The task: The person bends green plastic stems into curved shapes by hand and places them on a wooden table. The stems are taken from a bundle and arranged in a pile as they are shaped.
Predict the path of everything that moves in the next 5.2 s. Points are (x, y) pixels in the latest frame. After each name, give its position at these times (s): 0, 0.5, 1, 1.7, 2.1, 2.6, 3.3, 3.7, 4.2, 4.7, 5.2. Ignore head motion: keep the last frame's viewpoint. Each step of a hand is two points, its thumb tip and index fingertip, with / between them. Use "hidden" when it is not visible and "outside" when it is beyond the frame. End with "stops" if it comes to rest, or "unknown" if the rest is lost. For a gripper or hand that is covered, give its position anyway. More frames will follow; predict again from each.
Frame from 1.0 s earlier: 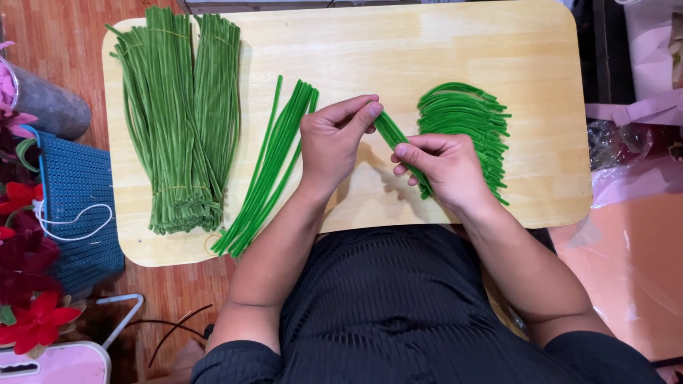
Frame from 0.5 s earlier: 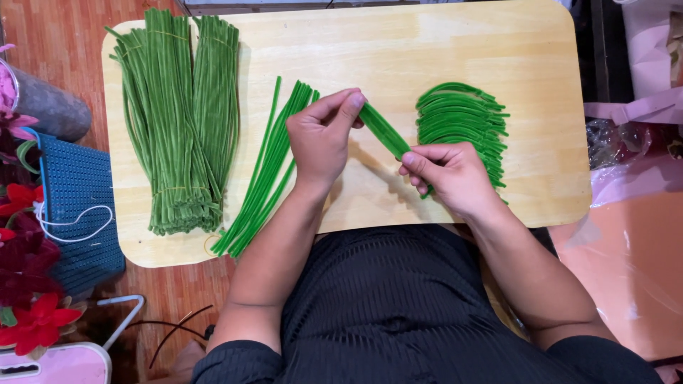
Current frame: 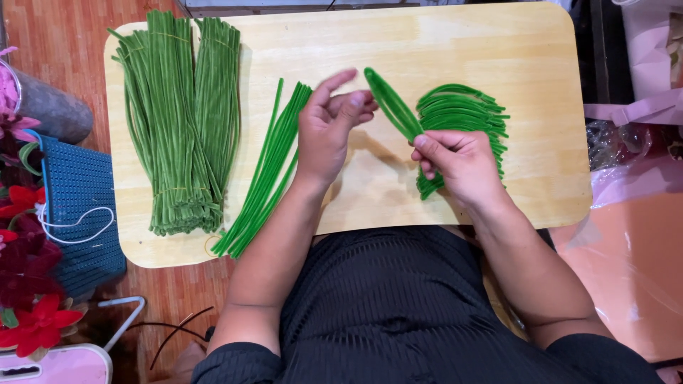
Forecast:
green pipe-cleaner leaf: (406, 123) (407, 112) (394, 122) (380, 115) (380, 113) (380, 110) (384, 133) (379, 144) (382, 143) (391, 120) (382, 122)
left hand: (360, 96)/(355, 75) (395, 127)/(371, 87) (400, 136)/(423, 123) (398, 130)/(413, 109) (397, 129)/(411, 107) (394, 125)/(398, 94) (392, 135)/(384, 146) (380, 136)/(372, 155) (384, 137)/(377, 148) (390, 116)/(386, 121) (384, 119)/(385, 126)
right hand: (417, 138)/(412, 141) (418, 131)/(414, 130) (411, 140)/(407, 138) (412, 132)/(413, 120) (407, 133)/(408, 122) (408, 123)/(408, 119) (403, 140)/(401, 139) (400, 143)/(401, 137) (420, 140)/(423, 143) (406, 147)/(409, 150) (404, 145)/(403, 149)

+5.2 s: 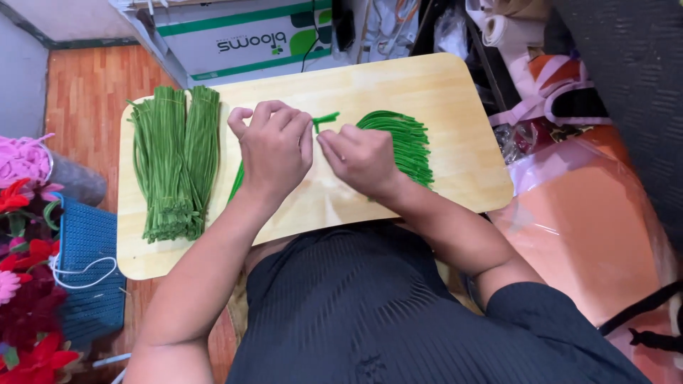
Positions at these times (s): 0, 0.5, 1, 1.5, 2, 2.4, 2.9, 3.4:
green pipe-cleaner leaf: (305, 124) (292, 140) (309, 172) (305, 157) (317, 150) (310, 160) (305, 135) (308, 140)
left hand: (306, 121)/(309, 127) (306, 129)/(310, 133) (316, 171)/(313, 178) (302, 157)/(312, 156) (315, 153)/(315, 151) (315, 162)/(313, 150) (323, 148)/(320, 140) (327, 154)/(328, 163)
right hand: (324, 138)/(325, 142) (323, 134)/(321, 135) (324, 172)/(326, 175) (315, 151)/(310, 148) (322, 146)/(330, 155) (326, 167)/(323, 169) (325, 150)/(318, 156) (328, 160)/(327, 175)

